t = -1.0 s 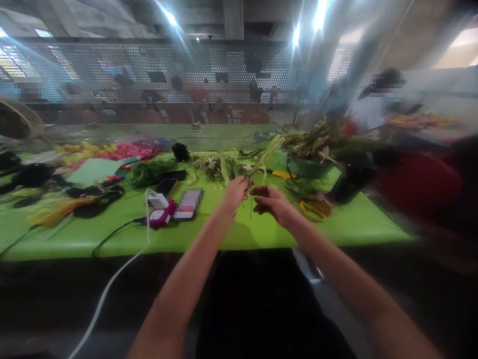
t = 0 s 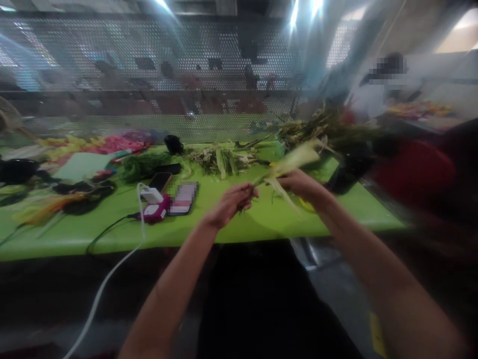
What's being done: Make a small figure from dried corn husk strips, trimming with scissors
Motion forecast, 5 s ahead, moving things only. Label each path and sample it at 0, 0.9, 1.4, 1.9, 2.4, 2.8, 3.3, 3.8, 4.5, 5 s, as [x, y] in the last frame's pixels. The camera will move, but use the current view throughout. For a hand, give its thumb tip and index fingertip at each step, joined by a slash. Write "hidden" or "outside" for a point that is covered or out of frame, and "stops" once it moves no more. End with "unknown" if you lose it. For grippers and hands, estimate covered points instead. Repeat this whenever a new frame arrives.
bunch of pale corn husk strips: [284, 167] [290, 208] [267, 184] [279, 199] [294, 217] [270, 186] [272, 176] [280, 167] [295, 180] [270, 159]
left hand: [254, 190]/[257, 196] [263, 203]/[265, 209] [251, 190]/[254, 198] unknown

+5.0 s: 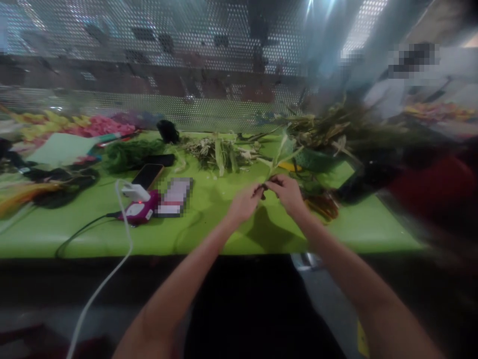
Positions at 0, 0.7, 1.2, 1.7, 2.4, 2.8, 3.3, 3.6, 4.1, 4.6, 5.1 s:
bunch of pale corn husk strips: [278, 161] [264, 174] [263, 176] [264, 176] [263, 177] [262, 177] [258, 179] stops
left hand: [261, 189]/[262, 196] [258, 195]/[259, 188] [256, 197]/[257, 190] [257, 197]/[264, 194] [258, 189]/[259, 193] [255, 185]/[255, 190] [253, 187]/[253, 190] [256, 191]/[259, 193] [256, 188]/[256, 192] stops
right hand: [265, 183]/[269, 187] [262, 188]/[265, 190] [261, 188]/[265, 191] [262, 186]/[266, 189] [261, 188]/[263, 191] [258, 187]/[262, 192] [260, 192]/[260, 195] [260, 187]/[262, 190] [264, 178]/[262, 175] [262, 189]/[261, 190] [260, 191]/[258, 188]

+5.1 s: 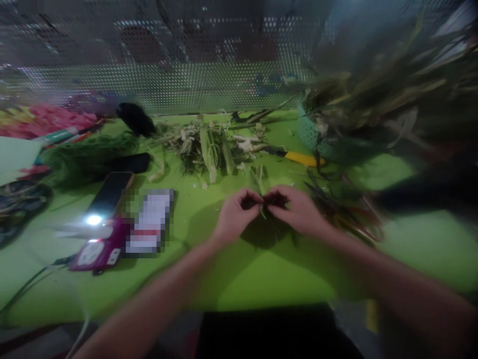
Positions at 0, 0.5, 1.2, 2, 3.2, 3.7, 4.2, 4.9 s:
bunch of pale corn husk strips: [262, 190] [265, 201] [265, 202] [264, 196] [265, 197] stops
right hand: [269, 207]/[265, 202] [267, 208]/[266, 205] [270, 206]/[268, 205] [274, 198]/[274, 201] [266, 203]/[277, 207] [268, 200]/[269, 204] [270, 204]/[271, 205] [271, 205]/[271, 209]

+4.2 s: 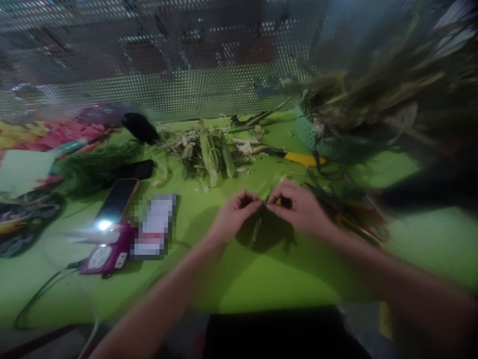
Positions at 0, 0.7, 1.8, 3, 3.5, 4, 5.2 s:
bunch of pale corn husk strips: [264, 202] [267, 201] [268, 197] [269, 197] [268, 196] [262, 192] [267, 197]
left hand: [260, 204]/[257, 204] [260, 210]/[261, 206] [260, 205]/[263, 205] [260, 207]/[264, 206] [261, 206]/[264, 206] [250, 197]/[248, 200] [261, 201]/[258, 202]
right hand: [270, 205]/[271, 207] [271, 207]/[272, 210] [276, 202]/[272, 198] [275, 204]/[272, 204] [276, 202]/[273, 201] [284, 199]/[290, 203] [263, 209]/[264, 210]

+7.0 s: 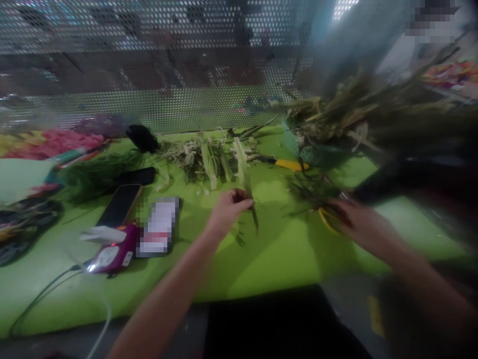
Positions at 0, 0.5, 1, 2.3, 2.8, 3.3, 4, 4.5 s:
bunch of pale corn husk strips: [243, 177] [233, 174] [226, 171] [217, 163] [211, 158] [222, 156] [256, 172] [238, 168]
yellow-handled scissors: [329, 213] [333, 217] [304, 238] [304, 217] [325, 205] stops
left hand: [254, 201]/[249, 201] [249, 197]/[245, 196] [248, 194]/[242, 193] [237, 188]/[232, 186] [221, 178]/[217, 179] [230, 181]/[227, 179] [251, 196]/[251, 195] [240, 188]/[239, 189]
right hand: [335, 219]/[327, 204] [330, 221]/[316, 211] [296, 242]/[285, 240] [297, 218]/[295, 214] [253, 212]/[248, 197] [238, 319]/[232, 323] [257, 173]/[262, 177] [253, 189]/[257, 190]

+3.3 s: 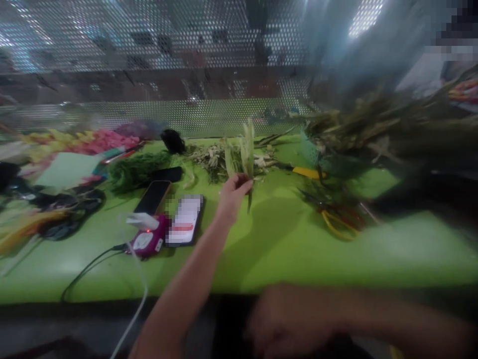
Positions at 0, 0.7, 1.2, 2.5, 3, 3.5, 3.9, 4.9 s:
bunch of pale corn husk strips: [248, 160] [278, 175] [261, 171] [261, 172] [275, 174] [284, 182] [277, 210] [273, 177]
left hand: [253, 182]/[250, 181] [271, 198]/[270, 197] [261, 189]/[260, 191] [263, 190]/[259, 192] [266, 196]/[262, 194] [269, 198]/[269, 197] [271, 203]/[274, 198] [271, 193]/[268, 195]
right hand: [261, 309]/[256, 311] [281, 175]/[284, 181] [274, 192]/[277, 192] [277, 191]/[279, 193] [284, 186]/[284, 173] [281, 187]/[280, 188] [271, 201]/[267, 204] [278, 187]/[276, 190]

